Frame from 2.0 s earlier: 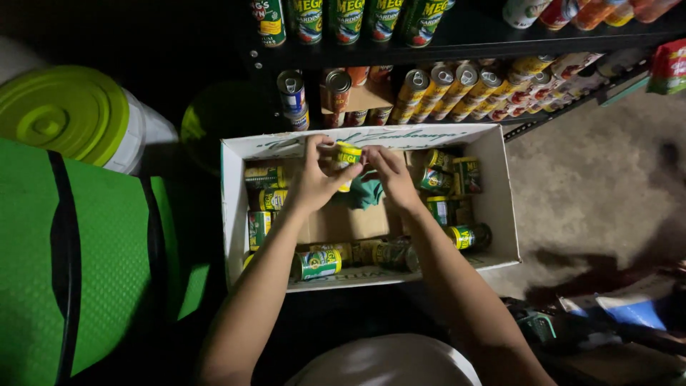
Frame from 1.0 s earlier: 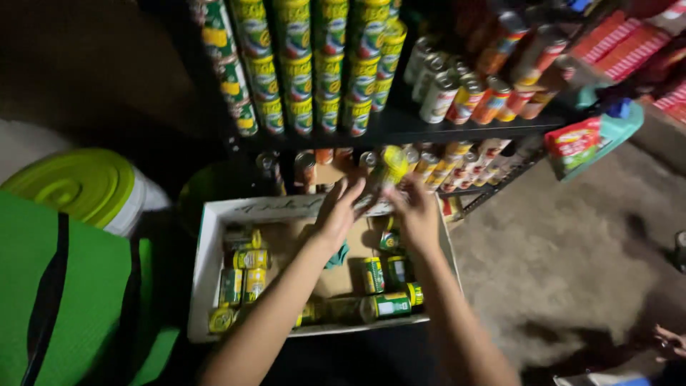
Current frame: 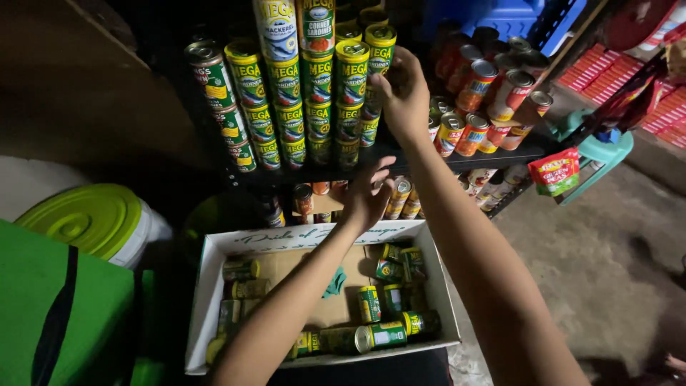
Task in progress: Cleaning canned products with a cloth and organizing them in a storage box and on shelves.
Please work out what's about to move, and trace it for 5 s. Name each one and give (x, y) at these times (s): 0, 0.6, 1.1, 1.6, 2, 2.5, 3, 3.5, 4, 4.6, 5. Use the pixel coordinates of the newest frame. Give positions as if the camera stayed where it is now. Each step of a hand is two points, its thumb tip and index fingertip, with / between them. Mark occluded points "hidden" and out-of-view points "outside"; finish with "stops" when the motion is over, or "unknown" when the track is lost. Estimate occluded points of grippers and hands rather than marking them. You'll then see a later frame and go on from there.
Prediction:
green and yellow sardine can: (241, 270) (241, 270) (241, 270) (243, 294) (272, 284) (289, 280) (304, 300) (300, 294) (292, 293) (273, 284) (284, 282)
teal cloth: (334, 282) (334, 282) (334, 282) (314, 294) (339, 280) (307, 303) (313, 289) (315, 271) (320, 279) (297, 313) (295, 311)
left hand: (391, 185)/(392, 160) (366, 192)/(360, 181) (287, 261)/(290, 253) (260, 296)/(262, 281) (281, 271)/(280, 264) (293, 254)/(308, 268) (304, 270)/(319, 275) (296, 270)/(311, 279) (297, 263)/(312, 272) (279, 255)/(294, 278) (286, 262)/(305, 279)
right hand: (374, 80)/(391, 50) (356, 151)/(362, 135) (327, 247)/(324, 234) (322, 302)/(315, 278) (347, 268)/(343, 276) (314, 314)/(302, 284) (310, 300)/(314, 284) (305, 279)/(315, 274) (312, 292)/(324, 276) (301, 329)/(298, 311) (291, 324)/(292, 308)

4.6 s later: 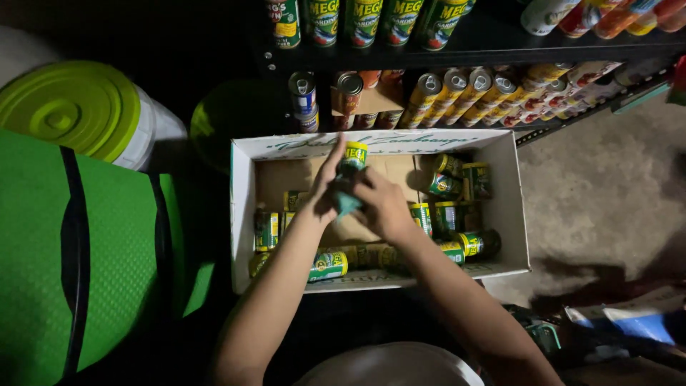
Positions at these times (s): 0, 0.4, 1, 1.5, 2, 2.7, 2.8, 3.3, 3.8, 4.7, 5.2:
green and yellow sardine can: (353, 162) (356, 161) (351, 178) (352, 174) (354, 170) (349, 173) (351, 175) (353, 163) (360, 169) (356, 168) (356, 153)
teal cloth: (346, 195) (349, 193) (359, 173) (379, 160) (369, 173) (365, 172) (371, 169) (367, 180) (356, 196) (354, 196) (405, 171)
left hand: (343, 126)/(357, 156) (344, 137)/(363, 159) (345, 141)/(355, 141) (346, 151)/(354, 154) (349, 149)/(357, 150) (346, 140)/(352, 147) (345, 144)/(351, 150) (342, 139)/(356, 149) (350, 145)/(363, 159) (345, 145)/(360, 156) (346, 139)/(358, 140)
right hand: (351, 211)/(350, 193) (346, 207)/(346, 190) (363, 192)/(366, 172) (377, 174)/(386, 160) (365, 184)/(366, 167) (363, 186)/(368, 167) (367, 175)/(375, 166) (365, 194)/(366, 178) (355, 212)/(361, 197) (351, 211)/(356, 200) (407, 149)/(404, 168)

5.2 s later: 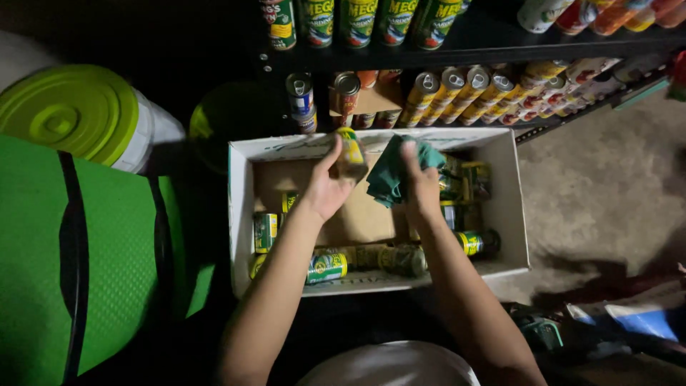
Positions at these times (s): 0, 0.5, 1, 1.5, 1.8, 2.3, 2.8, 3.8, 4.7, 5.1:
green and yellow sardine can: (349, 152) (355, 149) (355, 147) (355, 146) (360, 151) (359, 163) (364, 162) (348, 152) (368, 146) (383, 150)
teal cloth: (399, 169) (398, 182) (398, 191) (389, 195) (400, 192) (409, 185) (397, 181) (385, 193) (410, 181) (410, 181)
left hand: (340, 138)/(352, 140) (346, 144)/(356, 144) (352, 142)/(351, 139) (354, 135)/(350, 133) (360, 141)/(356, 139) (372, 174)/(373, 144) (376, 168)/(379, 145) (359, 160)/(351, 140) (361, 133)/(364, 120) (363, 144)/(368, 130)
right hand: (400, 147)/(399, 166) (386, 193)/(376, 169) (375, 179)/(381, 166) (374, 197)/(382, 175) (378, 176)/(388, 165) (391, 181)/(397, 152) (386, 175)/(392, 161) (374, 192)/(373, 169) (372, 169)/(379, 139) (376, 171)/(383, 145)

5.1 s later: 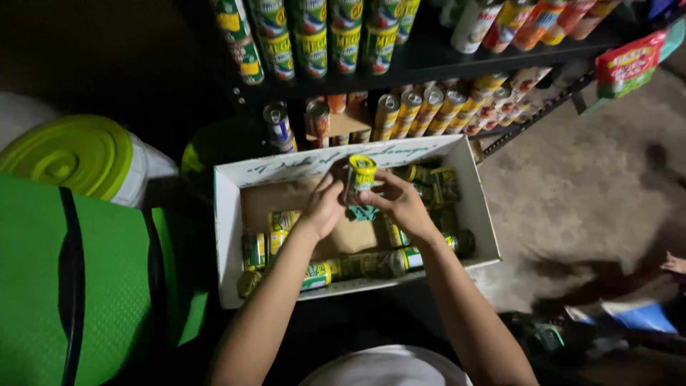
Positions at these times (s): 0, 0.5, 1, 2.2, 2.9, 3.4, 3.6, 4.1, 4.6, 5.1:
green and yellow sardine can: (359, 179) (425, 38) (405, 0) (393, 48) stops
green and yellow sardine can: (285, 220) (285, 220) (285, 220) (279, 213) (284, 215) (321, 180) (329, 188) (323, 183) (318, 186) (315, 192)
teal cloth: (362, 211) (362, 211) (362, 211) (338, 188) (356, 191) (374, 182) (351, 183) (316, 215) (313, 222) (325, 190)
left hand: (347, 176)/(350, 164) (384, 86)/(375, 58) (394, 69)/(384, 23) (284, 207)/(275, 194) (313, 227)/(304, 198) (330, 161)/(348, 168) (333, 164)/(351, 168) (323, 162)/(337, 172) (308, 166)/(332, 174) (313, 165)/(330, 175)
right hand: (358, 199)/(363, 176) (399, 71)/(420, 43) (383, 34)/(399, 9) (330, 212)/(342, 182) (380, 175)/(384, 180) (400, 156)/(401, 159) (361, 192)/(364, 171) (330, 221)/(324, 203) (332, 237)/(323, 216) (341, 205)/(336, 191)

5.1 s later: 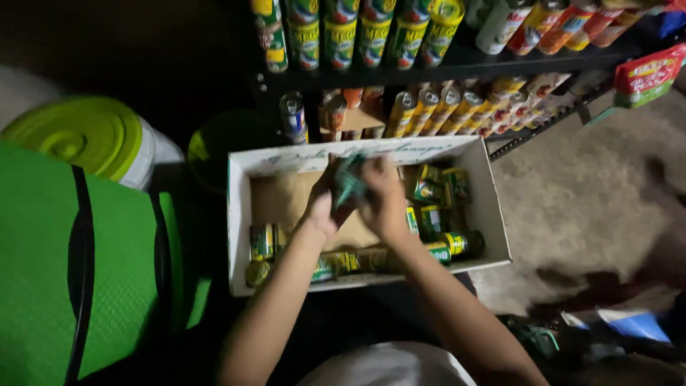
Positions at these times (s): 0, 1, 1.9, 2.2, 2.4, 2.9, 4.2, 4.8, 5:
green and yellow sardine can: (345, 180) (346, 181) (349, 181) (340, 165) stops
teal cloth: (350, 179) (354, 172) (388, 174) (388, 185) (379, 190) (370, 193) (372, 193) (375, 187) (368, 210)
left hand: (332, 153)/(349, 164) (324, 146)/(348, 162) (327, 152)/(355, 157) (328, 153)/(350, 160) (336, 159)/(352, 159) (339, 161)/(345, 159) (341, 161)/(345, 160) (344, 162)/(343, 161) (354, 163)/(336, 149)
right hand: (359, 195)/(356, 181) (353, 198)/(358, 172) (386, 171)/(392, 153) (388, 157)/(387, 176) (362, 173)/(372, 184) (366, 198)/(366, 187) (368, 195)/(370, 182) (369, 190)/(374, 180) (363, 199)/(368, 192)

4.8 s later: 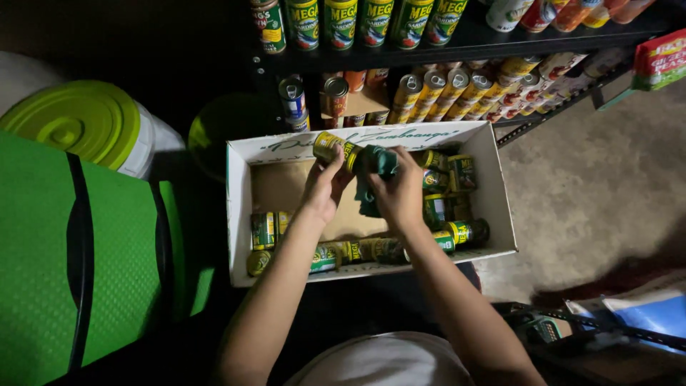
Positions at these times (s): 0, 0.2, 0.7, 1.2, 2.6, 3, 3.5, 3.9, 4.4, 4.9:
green and yellow sardine can: (337, 151) (338, 150) (348, 160) (349, 160) (344, 158) (361, 166) (371, 148) (370, 140) (456, 12) outside
teal cloth: (374, 175) (367, 198) (376, 178) (375, 177) (378, 156) (385, 172) stops
left hand: (342, 148)/(342, 147) (352, 149)/(334, 134) (356, 168)/(364, 140) (357, 168)/(364, 143) (365, 173)/(349, 140) (369, 184)/(370, 144) (363, 163)/(351, 140) (368, 167)/(349, 129) (431, 58)/outside outside
right hand: (368, 177)/(374, 166) (362, 186)/(368, 179) (365, 185)/(373, 171) (376, 186)/(378, 167) (376, 183)/(383, 142) (387, 156)/(374, 143) (367, 163)/(378, 151) (365, 159)/(376, 144) (440, 46)/(473, 15) outside

